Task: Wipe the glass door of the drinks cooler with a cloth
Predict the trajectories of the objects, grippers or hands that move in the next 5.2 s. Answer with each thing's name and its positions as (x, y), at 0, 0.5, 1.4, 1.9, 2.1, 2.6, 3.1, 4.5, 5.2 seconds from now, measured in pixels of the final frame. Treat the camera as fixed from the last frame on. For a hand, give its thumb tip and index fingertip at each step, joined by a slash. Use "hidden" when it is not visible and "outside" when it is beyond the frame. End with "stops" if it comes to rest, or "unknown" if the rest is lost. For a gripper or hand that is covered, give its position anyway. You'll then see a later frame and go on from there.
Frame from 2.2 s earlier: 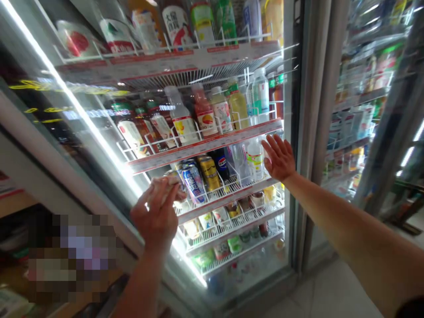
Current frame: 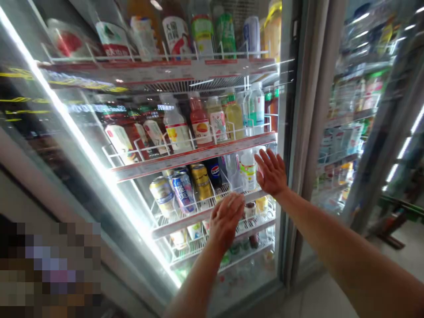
crumpled pale cloth: (233, 203) (244, 198) (252, 196) (246, 199) (244, 209) (257, 199) (258, 176) (245, 151) (211, 134)
left hand: (239, 211)/(246, 201) (241, 206)/(254, 193) (189, 204)/(178, 191) stops
right hand: (257, 170)/(256, 155) (257, 171)/(256, 155) (254, 197)/(245, 196) (245, 211)/(236, 205) (248, 216)/(236, 214) (258, 203)/(248, 200) (259, 183)/(252, 177) (243, 163)/(234, 149) (216, 151)/(196, 135)

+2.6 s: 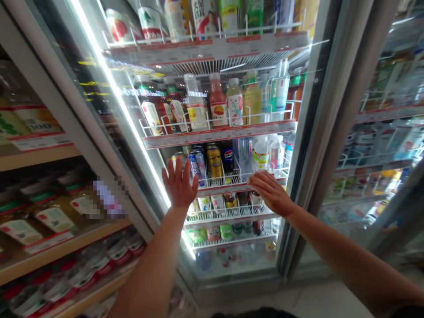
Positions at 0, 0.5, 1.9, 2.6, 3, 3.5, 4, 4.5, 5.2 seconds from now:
crumpled pale cloth: (258, 182) (262, 159) (251, 132) (220, 112) (217, 105) (228, 123) (245, 158) (265, 145) (222, 129)
right hand: (260, 186)/(249, 180) (263, 168)/(255, 159) (249, 145)/(239, 128) (224, 130)/(207, 112) (222, 126)/(202, 110) (230, 135)/(212, 120) (251, 160)/(236, 157) (265, 155)/(253, 147) (226, 136)/(209, 124)

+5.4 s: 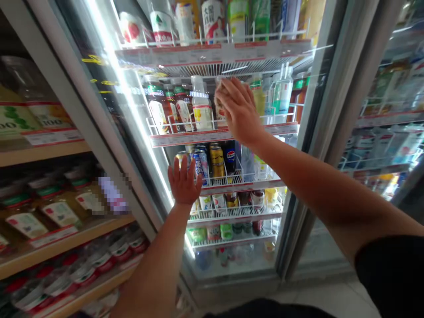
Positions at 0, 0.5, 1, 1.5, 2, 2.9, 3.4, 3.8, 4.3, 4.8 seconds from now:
crumpled pale cloth: (225, 97) (203, 116) (204, 123) (227, 114) (238, 148) (237, 166) (222, 162) (216, 158) (213, 150) (209, 146)
left hand: (201, 175)/(194, 159) (200, 175)/(194, 160) (201, 175)/(194, 160) (200, 176)/(195, 160) (203, 176)/(192, 159) (238, 169)/(236, 161) (230, 165)/(226, 156) (226, 170)/(229, 155) (222, 158)/(224, 148) (220, 163)/(226, 149)
right hand: (224, 112)/(210, 98) (208, 124)/(188, 116) (212, 132)/(192, 124) (230, 130)/(215, 118) (240, 157)/(228, 145) (262, 156)/(259, 137) (260, 158)/(254, 141) stops

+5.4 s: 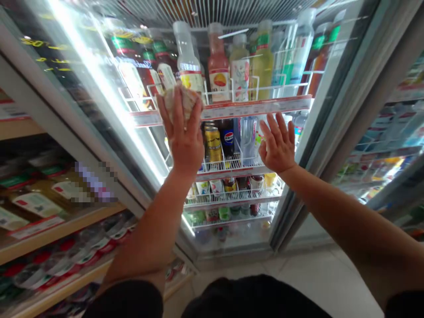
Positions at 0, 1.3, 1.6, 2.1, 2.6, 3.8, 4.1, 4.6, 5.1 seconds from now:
crumpled pale cloth: (180, 103) (192, 114) (189, 118) (181, 130) (179, 145) (179, 143) (207, 172) (202, 137) (163, 143)
left hand: (197, 126)/(202, 103) (202, 135)/(217, 112) (196, 138)/(212, 118) (192, 148)/(202, 129) (189, 161)/(199, 144) (197, 161)/(196, 142) (215, 181)/(222, 169) (214, 153)/(220, 135) (186, 159)/(182, 140)

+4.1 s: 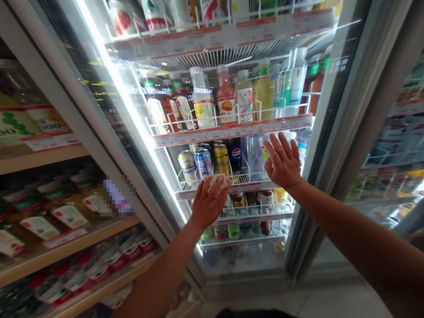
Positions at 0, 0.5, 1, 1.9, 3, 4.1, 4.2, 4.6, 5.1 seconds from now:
crumpled pale cloth: (217, 185) (213, 154) (180, 160) (179, 159) (203, 147) (259, 156) (259, 156) (250, 126) (231, 102)
left hand: (225, 195)/(231, 183) (223, 168)/(229, 152) (198, 174)/(196, 157) (197, 172)/(194, 156) (215, 160)/(218, 143) (195, 163)/(187, 144) stops
right hand: (269, 158)/(266, 140) (269, 158)/(267, 141) (269, 158)/(268, 141) (270, 158)/(267, 142) (269, 158)/(268, 141) (264, 164)/(266, 146) (265, 163)/(262, 149) (261, 136)/(247, 122) (239, 122)/(221, 113)

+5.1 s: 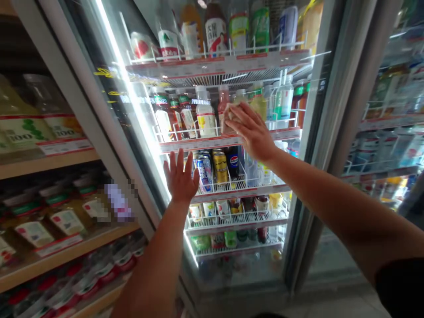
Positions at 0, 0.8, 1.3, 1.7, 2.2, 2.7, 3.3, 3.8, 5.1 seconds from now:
crumpled pale cloth: (232, 117) (225, 127) (226, 109) (251, 112) (298, 118) (238, 124) (215, 104) (220, 121) (251, 157)
right hand: (238, 133)/(223, 125) (229, 138)/(219, 138) (231, 125)/(217, 116) (256, 130)/(241, 120) (295, 129)/(292, 110) (246, 132)/(232, 120) (226, 121)/(209, 106) (230, 134)/(212, 123) (263, 162)/(247, 157)

